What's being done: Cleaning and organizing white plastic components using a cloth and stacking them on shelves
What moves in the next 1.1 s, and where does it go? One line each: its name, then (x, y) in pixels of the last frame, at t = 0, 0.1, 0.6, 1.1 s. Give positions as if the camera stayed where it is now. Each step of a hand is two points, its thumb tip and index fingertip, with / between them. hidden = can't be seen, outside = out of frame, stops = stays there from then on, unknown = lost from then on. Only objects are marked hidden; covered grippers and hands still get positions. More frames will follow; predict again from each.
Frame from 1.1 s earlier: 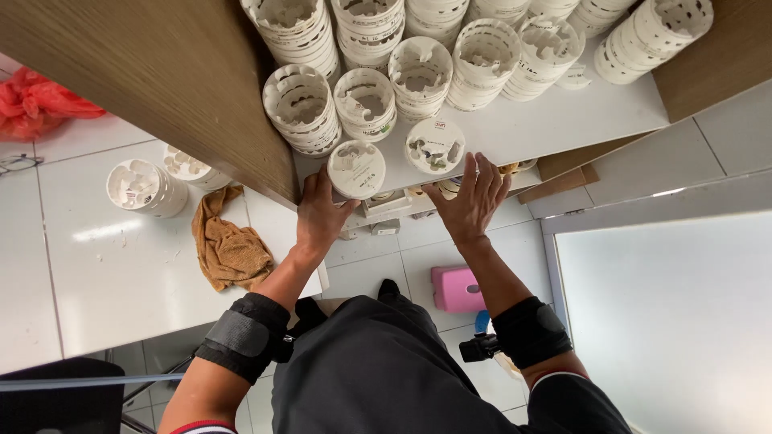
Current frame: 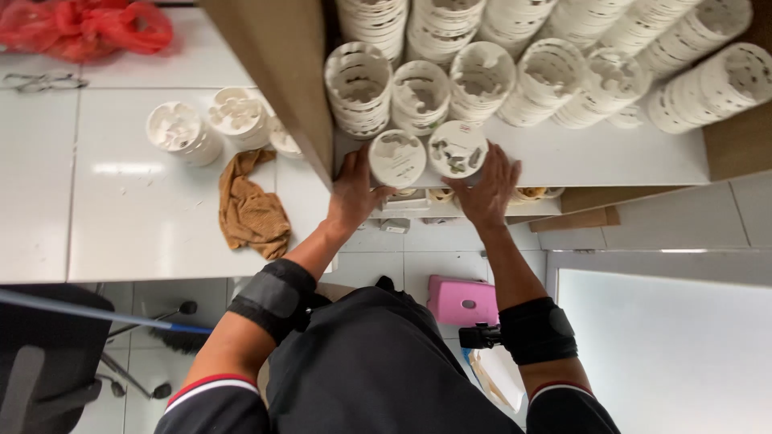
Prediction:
left hand: (395, 193)/(368, 143) (395, 192)/(368, 142) (282, 247)/(268, 209) (260, 223)/(252, 202)
right hand: (441, 180)/(487, 143) (442, 181)/(488, 143) (447, 233)/(470, 210) (361, 256)/(364, 235)

